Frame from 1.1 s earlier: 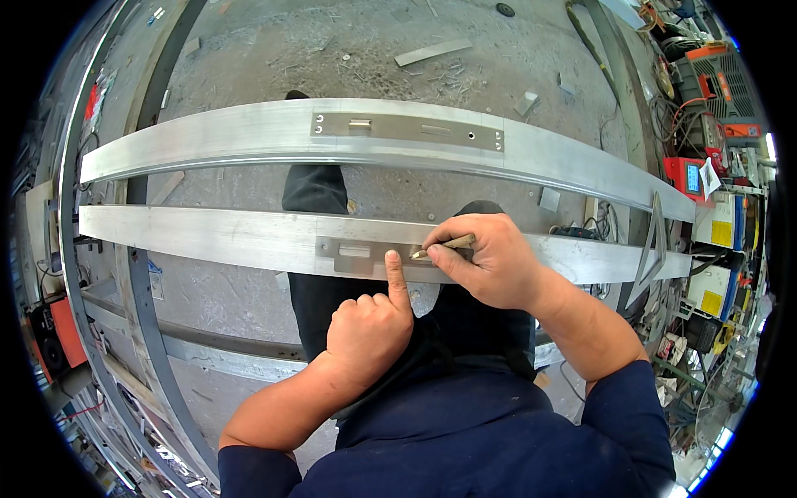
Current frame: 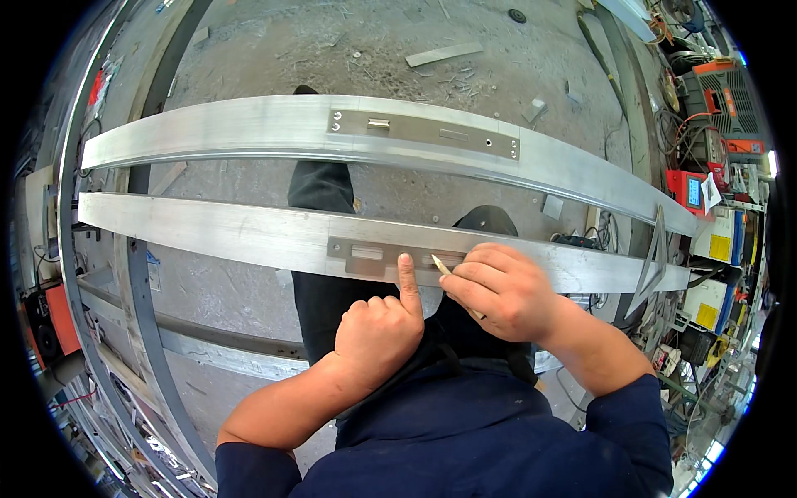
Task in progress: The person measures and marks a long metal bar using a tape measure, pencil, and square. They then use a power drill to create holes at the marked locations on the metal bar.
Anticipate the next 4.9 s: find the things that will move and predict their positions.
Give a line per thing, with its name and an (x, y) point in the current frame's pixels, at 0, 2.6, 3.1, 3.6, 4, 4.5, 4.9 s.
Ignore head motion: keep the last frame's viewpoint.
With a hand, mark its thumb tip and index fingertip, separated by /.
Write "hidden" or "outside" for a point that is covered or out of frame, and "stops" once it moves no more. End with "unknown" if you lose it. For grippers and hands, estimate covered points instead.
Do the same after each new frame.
steel lock faceplate template: (389, 260) (236, 351) (387, 331) (572, 357) (566, 345) stops
left hand: (393, 307)/(402, 257) (239, 358)/(230, 348) (363, 356)/(378, 350) (406, 310)/(393, 318) (380, 310)/(369, 319) (398, 306)/(387, 312) (367, 320)/(353, 328)

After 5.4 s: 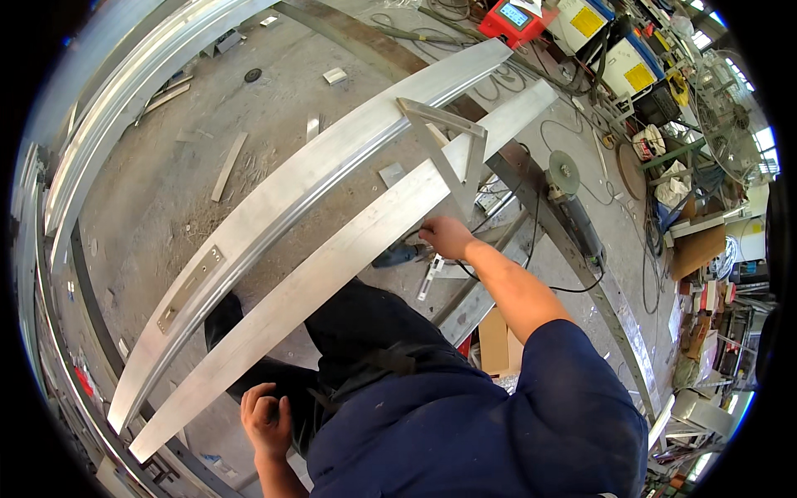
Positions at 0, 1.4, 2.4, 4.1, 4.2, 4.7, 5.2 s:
teal corded power drill: (398, 255) (380, 391) (220, 435) (115, 407) (113, 378) (255, 370) (283, 370)
left hand: (286, 401)/(277, 407) (383, 356)/(425, 344) (211, 453)/(212, 399) (143, 465)/(125, 399) (126, 408)/(147, 386) (237, 339)/(277, 344) (282, 353)/(314, 373)
right hand: (421, 235)/(423, 234) outside (299, 310)/(290, 272) (129, 441)/(131, 371) (170, 495)/(140, 334) (320, 395)/(243, 326) (346, 411)/(285, 346)

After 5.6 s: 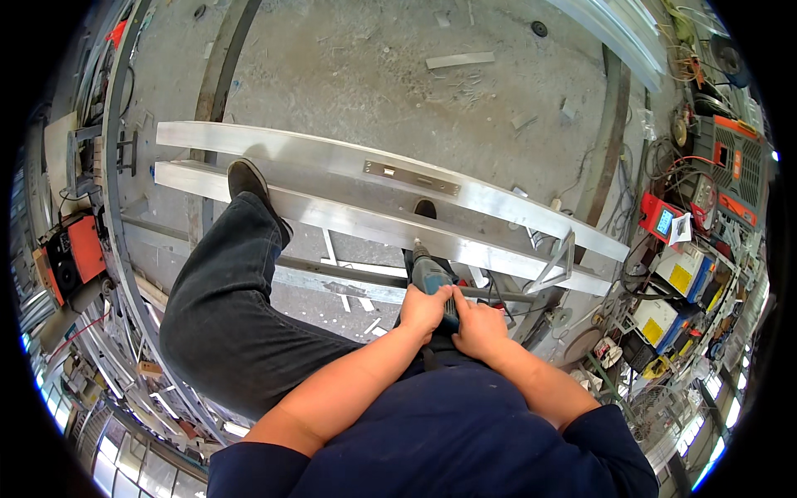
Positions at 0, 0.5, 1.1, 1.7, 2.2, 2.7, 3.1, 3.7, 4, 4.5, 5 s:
teal corded power drill: (432, 281) (432, 282) (433, 279) (443, 278) (443, 279) (442, 278) (445, 276) (448, 274) (443, 272) (434, 269) (432, 265)
left hand: (446, 286)/(437, 287) (446, 289)/(432, 289) (448, 284)/(426, 288) (458, 274)/(431, 280) (459, 281)/(421, 283) (464, 280)/(420, 282) (469, 279)/(417, 280) (469, 276)/(419, 278) (460, 272)/(418, 275) (448, 266)/(441, 270) (443, 261)/(443, 270)
right hand: (457, 334)/(456, 286) (455, 336)/(455, 288) (457, 332)/(456, 285) (470, 326)/(465, 277) (470, 329)/(465, 281) (471, 326)/(465, 281) (476, 324)/(470, 280) (480, 322)/(472, 275) (473, 318)/(464, 271) (466, 311)/(456, 268) (464, 303)/(451, 261)

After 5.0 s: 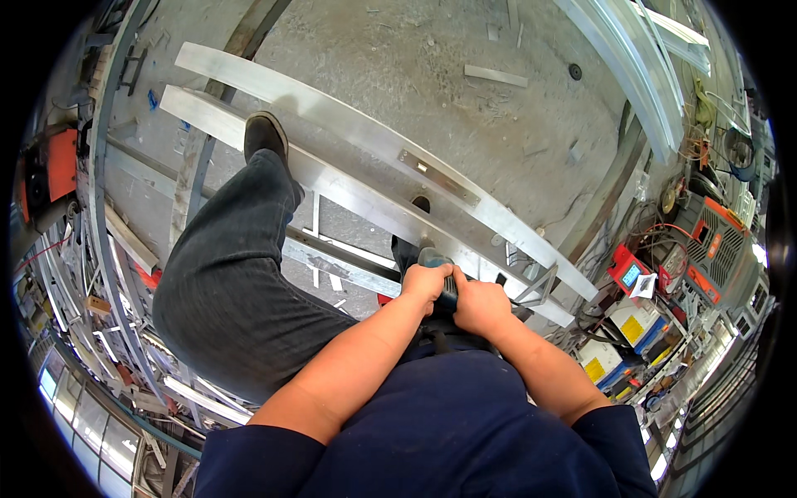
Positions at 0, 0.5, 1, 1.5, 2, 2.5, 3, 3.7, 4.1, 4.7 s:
left hand: (448, 265)/(442, 272) (449, 264)/(440, 273) (450, 263)/(435, 272) (448, 266)/(435, 272) (441, 256)/(437, 266) (466, 275)/(451, 285) (450, 276)/(442, 290) stops
right hand: (464, 309)/(459, 268) (463, 311)/(458, 268) (463, 313)/(459, 270) (461, 315)/(457, 272) (460, 302)/(450, 262) (473, 327)/(472, 276) (461, 327)/(457, 279) stops

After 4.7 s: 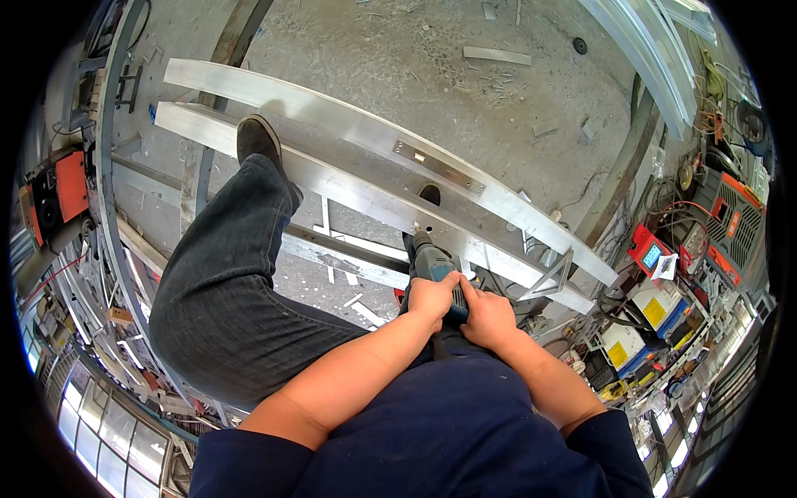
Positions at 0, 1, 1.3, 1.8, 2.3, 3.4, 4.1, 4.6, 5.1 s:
left hand: (454, 272)/(446, 283) (452, 274)/(443, 285) (452, 273)/(443, 286) (453, 256)/(448, 274) (454, 243)/(457, 258) (463, 256)/(446, 274) (466, 254)/(449, 273) (460, 244)/(459, 261) (442, 242)/(447, 250)
right hand: (466, 324)/(462, 274) (464, 324)/(462, 276) (465, 325)/(462, 275) (471, 311)/(462, 262) (481, 298)/(464, 252) (486, 307)/(469, 259) (489, 303)/(471, 258) (490, 293)/(468, 250) (477, 289)/(454, 247)

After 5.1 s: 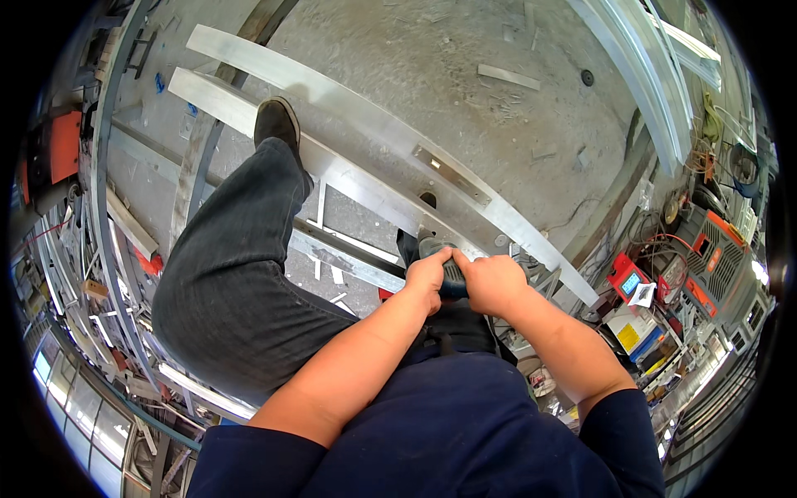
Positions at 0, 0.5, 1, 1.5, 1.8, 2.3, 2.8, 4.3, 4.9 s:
teal corded power drill: (442, 258) (439, 262) (436, 260) (436, 257) (435, 258) (433, 259) (435, 257) (445, 269) (462, 251)
left hand: (446, 247)/(449, 255) (445, 250)/(448, 260) (440, 251)/(443, 262) (440, 246)/(444, 257) (436, 247)/(443, 257) (434, 245)/(441, 254) (433, 243)/(441, 252) (457, 265)/(452, 283) (478, 269)/(441, 260)
right hand: (478, 294)/(460, 252) (469, 295)/(455, 256) (467, 296)/(452, 256) (468, 291)/(451, 253) (467, 291)/(450, 254) (462, 289)/(448, 253) (465, 288)/(447, 250) (478, 320)/(467, 271) (470, 322)/(489, 270)

